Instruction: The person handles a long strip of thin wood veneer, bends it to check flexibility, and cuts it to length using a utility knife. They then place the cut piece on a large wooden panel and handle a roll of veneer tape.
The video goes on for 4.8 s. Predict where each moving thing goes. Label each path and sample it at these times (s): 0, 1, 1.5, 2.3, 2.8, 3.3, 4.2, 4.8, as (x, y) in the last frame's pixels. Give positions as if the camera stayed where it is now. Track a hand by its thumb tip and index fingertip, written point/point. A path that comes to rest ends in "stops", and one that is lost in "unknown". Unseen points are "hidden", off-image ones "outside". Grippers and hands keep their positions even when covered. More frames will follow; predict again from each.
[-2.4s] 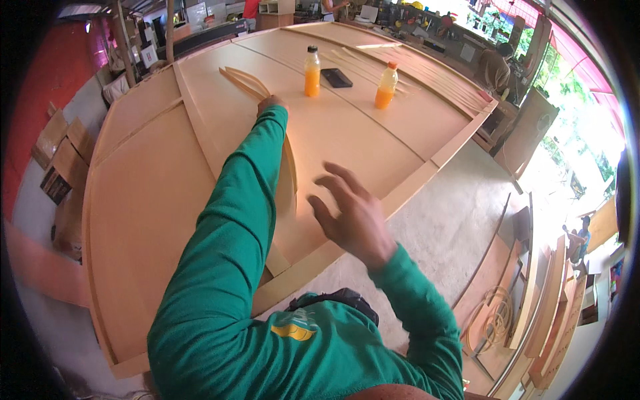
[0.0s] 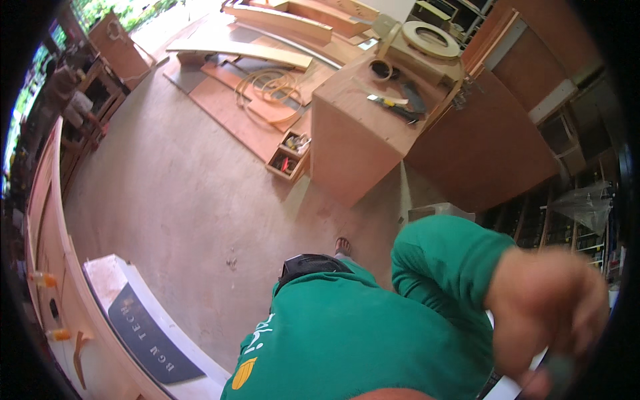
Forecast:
large roll of veneer edge tape: (431, 41) (431, 41) (437, 45) (428, 44) (439, 34) (456, 27) (297, 178) (146, 310)
left hand: (274, 304)/(278, 311) (380, 87)/(373, 70) (440, 76)/(433, 60) (431, 65)/(427, 58) (446, 68)/(433, 50) (451, 67)/(442, 43) (360, 248)/(331, 239) (227, 340)/(178, 340)

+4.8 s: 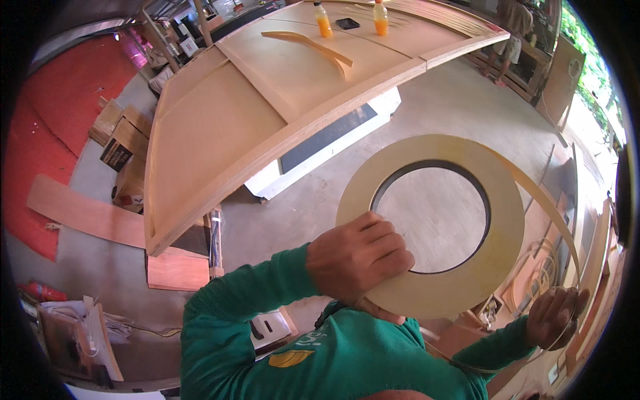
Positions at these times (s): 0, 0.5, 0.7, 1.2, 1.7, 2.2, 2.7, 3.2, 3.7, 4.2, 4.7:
large roll of veneer edge tape: (431, 224) (427, 159) (427, 148) (381, 138) (336, 102) (311, 94) (303, 100) (308, 112) (309, 110) (311, 116) (306, 118)
left hand: (399, 320)/(401, 262) (423, 206)/(412, 182) (420, 179)/(410, 166) (397, 160)/(369, 127) (313, 123)/(314, 115) (274, 122)/(281, 110) (268, 129)/(272, 121) (275, 135)/(280, 126) (280, 136)/(283, 128) (287, 137)/(287, 130) (282, 137)/(281, 131)
right hand: (568, 317)/(585, 281) (553, 155)/(529, 126) (555, 145)/(535, 114) (536, 143)/(528, 141) (497, 118)/(494, 113) (498, 121)/(496, 113) (485, 119)/(485, 112) (486, 124)/(485, 119) (481, 122)/(480, 118) (477, 121)/(475, 116) (472, 117)/(471, 113)

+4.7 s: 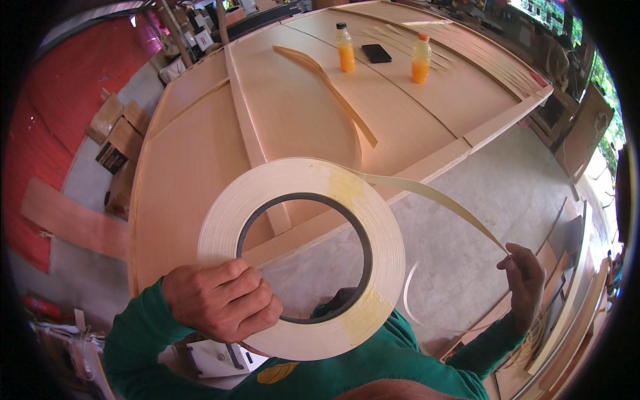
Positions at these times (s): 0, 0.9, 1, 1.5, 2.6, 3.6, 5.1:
large roll of veneer edge tape: (301, 258) (294, 268) (295, 268) (297, 261) (274, 265) (249, 271) (93, 308)
left hand: (264, 304)/(263, 299) (255, 309)/(254, 308) (256, 309)/(256, 308) (256, 308)/(244, 296) (262, 343)/(236, 300) (259, 381)/(184, 343) (161, 335)/(111, 326)
right hand: (508, 262)/(509, 247) (504, 266)/(505, 251) (505, 266)/(506, 250) (491, 265)/(492, 249) (480, 252)/(481, 234) (460, 284)/(438, 256) (410, 349)/(372, 318)

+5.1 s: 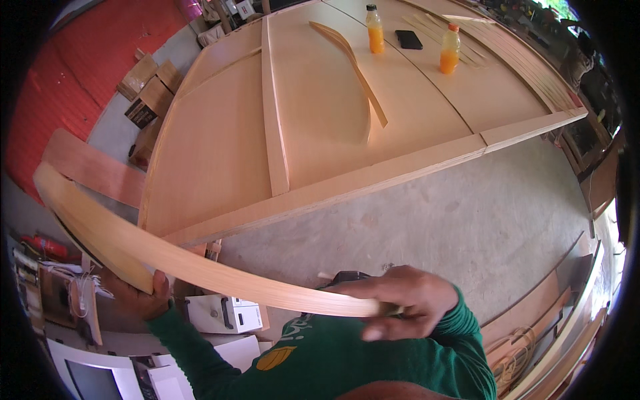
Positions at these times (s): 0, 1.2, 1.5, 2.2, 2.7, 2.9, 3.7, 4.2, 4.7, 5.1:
large roll of veneer edge tape: (92, 230) (158, 256) (203, 252) (228, 323) (195, 322) (204, 308) (167, 309) (170, 299) (191, 282) (211, 280)
left hand: (150, 271)/(108, 257) (79, 307)/(105, 261) (92, 263)/(126, 243) (136, 270)/(115, 267) (117, 257)/(128, 251) (149, 243)/(153, 235) (75, 257)/(59, 275) (102, 252)/(81, 262) (180, 244)/(140, 236) (180, 240)/(151, 242)
right hand: (365, 335)/(331, 289) (251, 325)/(249, 259) (254, 324)/(244, 276) (301, 366)/(252, 328) (285, 352)/(262, 327) (279, 351)/(265, 325) (240, 345)/(241, 268) (231, 303)/(236, 268) (242, 317)/(228, 285) (244, 303)/(232, 263)

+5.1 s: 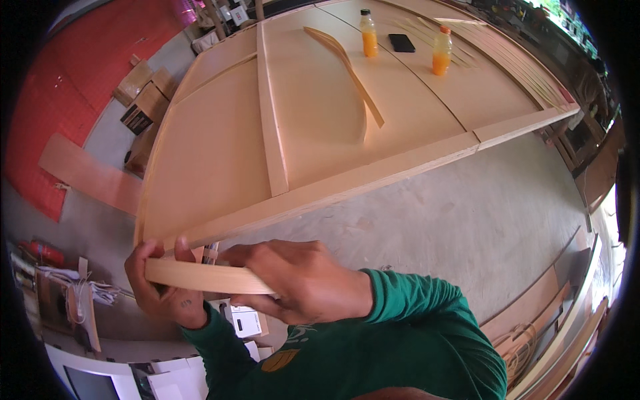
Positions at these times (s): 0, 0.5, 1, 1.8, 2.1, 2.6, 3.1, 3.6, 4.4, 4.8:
large roll of veneer edge tape: (212, 278) (271, 262) (531, 245) (577, 278) (597, 240) (601, 189) (609, 162) (613, 142) (553, 106) (527, 80)
left hand: (180, 240)/(151, 242) (216, 233)/(189, 232) (468, 321)/(475, 315) (539, 317)/(556, 309) (572, 283)/(583, 274) (612, 186)/(609, 188) (615, 159)/(612, 162) unknown
right hand: (246, 300)/(234, 259) (316, 270)/(344, 237) (548, 267)/(551, 258) (570, 323)/(576, 317) unknown

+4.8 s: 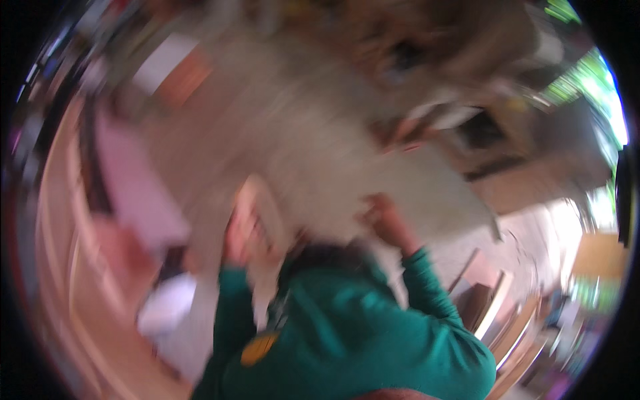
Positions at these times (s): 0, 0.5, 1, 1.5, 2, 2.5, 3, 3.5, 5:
large roll of veneer edge tape: (256, 220) (214, 112) (215, 131) (207, 54) outside outside outside outside outside
left hand: (236, 205)/(256, 200) (199, 104)/(214, 107) (211, 120)/(219, 127) (208, 45)/(211, 53) outside outside outside outside outside
right hand: (358, 218)/(362, 201) (308, 103)/(311, 93) (271, 28)/(274, 27) outside outside outside outside outside outside

